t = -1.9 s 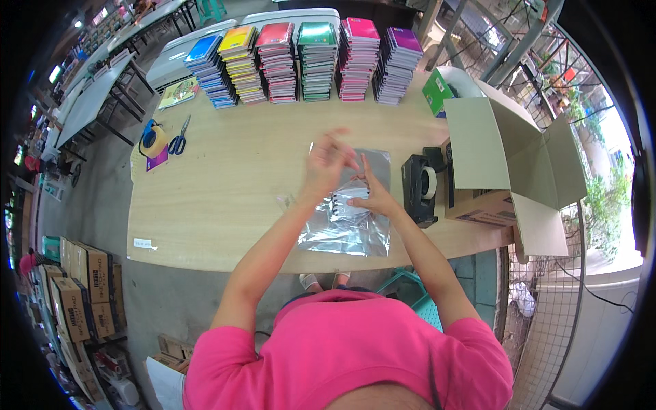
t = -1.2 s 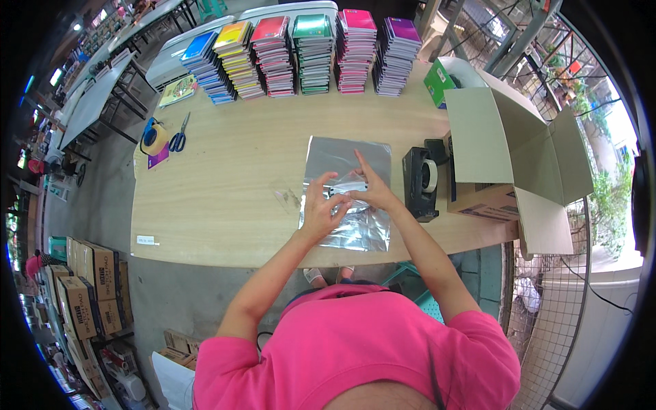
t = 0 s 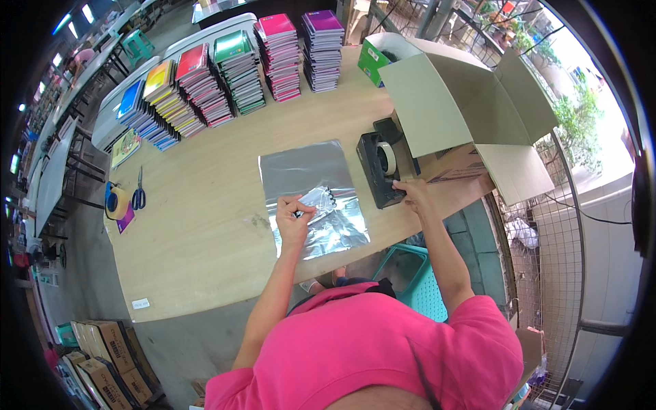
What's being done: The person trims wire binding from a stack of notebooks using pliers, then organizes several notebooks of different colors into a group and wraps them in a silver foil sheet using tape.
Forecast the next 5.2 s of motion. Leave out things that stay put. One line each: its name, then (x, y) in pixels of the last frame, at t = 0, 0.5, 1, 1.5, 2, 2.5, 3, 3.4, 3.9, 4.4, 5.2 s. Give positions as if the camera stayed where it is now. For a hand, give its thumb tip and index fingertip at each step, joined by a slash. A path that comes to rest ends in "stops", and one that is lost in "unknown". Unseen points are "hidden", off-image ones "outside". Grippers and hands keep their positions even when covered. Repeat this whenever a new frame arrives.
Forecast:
plastic-wrapped notebook bundle with purple cover: (316, 204) (312, 204) (315, 200) (313, 202) (307, 207) (298, 209) (303, 208) stops
left hand: (314, 212)/(311, 210) (313, 213)/(310, 212) (316, 215)/(303, 169) (312, 227)/(288, 195) (294, 227)/(271, 185) (312, 222)/(276, 198) (306, 234)/(300, 212) (288, 249)/(315, 217) (310, 240)/(324, 219) (309, 226)/(300, 209) (310, 209)/(289, 190)
right hand: (396, 183)/(399, 186) (349, 212)/(353, 197) (324, 211)/(356, 189) (320, 219)/(327, 179) (340, 210)/(346, 170) (313, 223)/(320, 175) (334, 204)/(324, 199) (330, 198)/(318, 197) (309, 208)/(301, 204) (305, 206)/(299, 165) (317, 209)/(312, 207)

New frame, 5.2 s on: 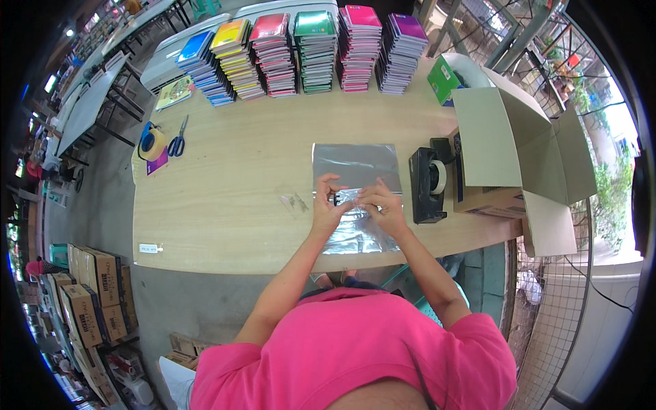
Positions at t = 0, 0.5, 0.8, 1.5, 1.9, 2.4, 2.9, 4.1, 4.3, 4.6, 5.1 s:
plastic-wrapped notebook bundle with purple cover: (352, 200) (358, 204) (359, 204) (359, 207) (362, 198) (270, 216) (139, 208) (131, 188) stops
bunch of assorted-color spiral notebooks: hidden hidden hidden hidden hidden hidden hidden (189, 51) (181, 42) (189, 42) (230, 57)
left hand: (355, 204)/(340, 179) (351, 207)/(353, 198) (351, 206)/(353, 199) (353, 210)/(354, 204) (361, 214)/(371, 180) (264, 207)/(252, 199) (142, 203)/(138, 200) (190, 58)/(187, 61) (177, 47)/(173, 53) (173, 47)/(186, 44) (216, 49)/(228, 45)
right hand: (361, 206)/(358, 202) (431, 205)/(435, 199) (439, 208)/(437, 215) (361, 210)/(365, 224) (375, 216)/(370, 224) (292, 216)/(296, 192) (271, 220)/(273, 211) (198, 41)/(210, 32) (188, 33)/(203, 21) (258, 14)/(270, 6) (277, 6)/(290, 4)

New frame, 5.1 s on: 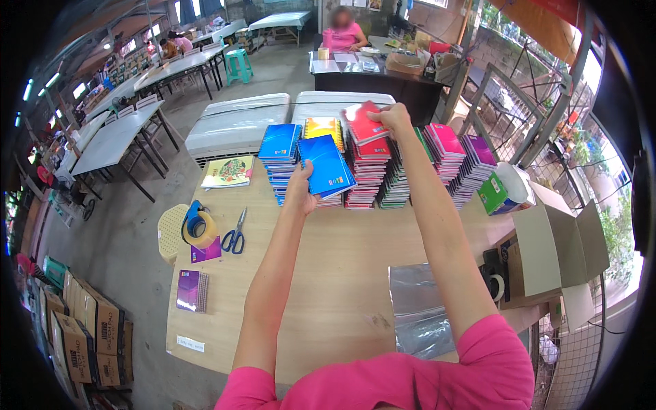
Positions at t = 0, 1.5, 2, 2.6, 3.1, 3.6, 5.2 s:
bunch of assorted-color spiral notebooks: (326, 166) (380, 233) (376, 217) (349, 220) (330, 220) (371, 236) (425, 305)
left hand: (313, 153)/(320, 149) (365, 211)/(384, 219) (361, 203)/(368, 201) (338, 211)/(347, 206) (310, 217)/(320, 209) (357, 228)/(366, 227) (417, 301)/(416, 291)
right hand: (374, 114)/(382, 113) (411, 224)/(391, 220) (425, 140)/(433, 134) (347, 139)/(359, 141) (342, 119)/(347, 108) (376, 179)/(375, 160) (422, 279)/(413, 258)

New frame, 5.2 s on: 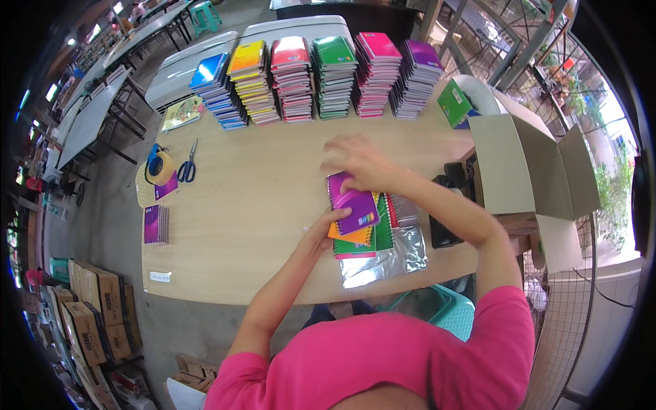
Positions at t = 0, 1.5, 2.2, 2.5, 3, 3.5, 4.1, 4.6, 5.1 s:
bunch of assorted-color spiral notebooks: (358, 213) (381, 224) (382, 222) (391, 224) (381, 219) stops
shiny clear wrapping sheet: (395, 251) (395, 251) (395, 251) (395, 251) (395, 251) (395, 251) (378, 245) (387, 247) (383, 222)
left hand: (346, 208)/(354, 200) (391, 242)/(367, 204) (387, 237)/(370, 207) (355, 246)/(331, 204) (350, 251)/(333, 203) (351, 252)/(335, 213) (359, 273)/(357, 269) (368, 267)/(365, 263) (380, 238)/(375, 236)
right hand: (349, 183)/(334, 158) (373, 241)/(390, 206) (378, 223)/(388, 207) (383, 223)/(384, 204) (363, 224)/(366, 208) (366, 209)/(371, 185) (387, 282)/(394, 261) (390, 273)/(392, 260) (397, 238)/(397, 233)

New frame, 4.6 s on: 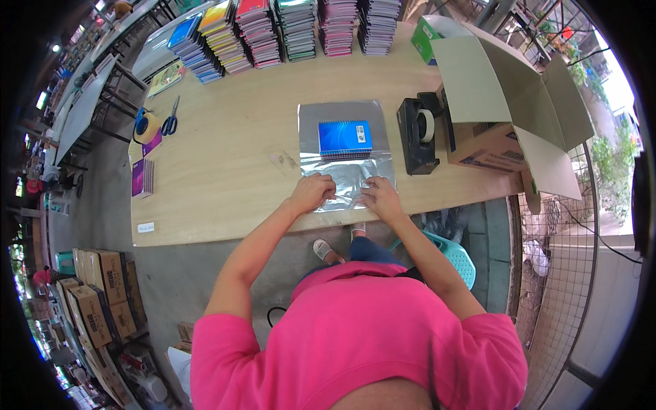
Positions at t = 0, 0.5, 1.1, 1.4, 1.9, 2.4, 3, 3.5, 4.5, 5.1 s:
shiny clear wrapping sheet: (345, 168) (341, 152) (329, 161) (323, 179) (340, 164) (336, 155) (341, 154) (351, 155) (348, 169) (349, 174)
left hand: (334, 197)/(331, 193) (345, 167)/(341, 167) (346, 174)/(340, 168) (343, 177)/(337, 168) (332, 177)/(332, 171) (307, 154)/(317, 146) (309, 154)/(284, 139) (356, 170)/(352, 142) unknown
right hand: (359, 203)/(361, 190) (367, 171)/(368, 167) (332, 203)/(333, 195) (351, 213)/(348, 199) (354, 229)/(352, 213) (374, 143)/(372, 136) (368, 130)/(370, 128) (340, 118)/(351, 121) (331, 121)/(344, 140) (345, 121)/(351, 126)

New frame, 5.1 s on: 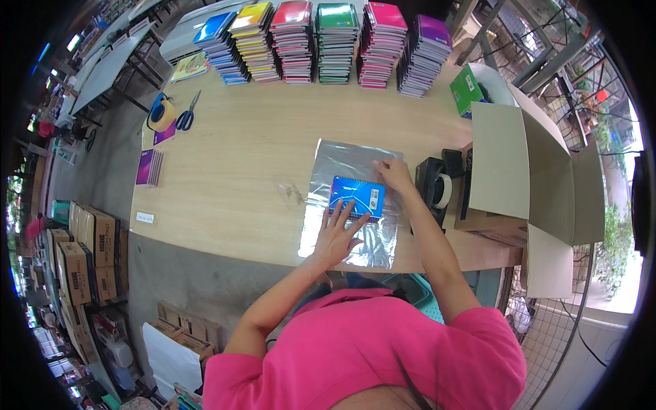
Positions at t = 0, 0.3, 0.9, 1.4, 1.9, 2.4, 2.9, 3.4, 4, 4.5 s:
shiny clear wrapping sheet: (362, 225) (365, 221) (358, 212) (357, 204) (355, 197) (362, 205) (361, 203) (359, 205) (361, 203) (356, 202)
left hand: (360, 241)/(370, 214) (361, 240)/(372, 214) (366, 231)/(367, 204) (370, 234)/(371, 205) (369, 221)/(361, 204) (347, 234)/(344, 205) (295, 184)/(294, 170) (350, 215)/(357, 198) stops
right hand: (373, 163)/(377, 167) (370, 161)/(371, 158) (368, 165)/(369, 160) (364, 197)/(362, 193) (362, 200)/(361, 197) (363, 216)/(365, 195) (359, 220)/(362, 197) (373, 208)/(366, 195) (446, 217)/(445, 221) (406, 238)/(401, 242)

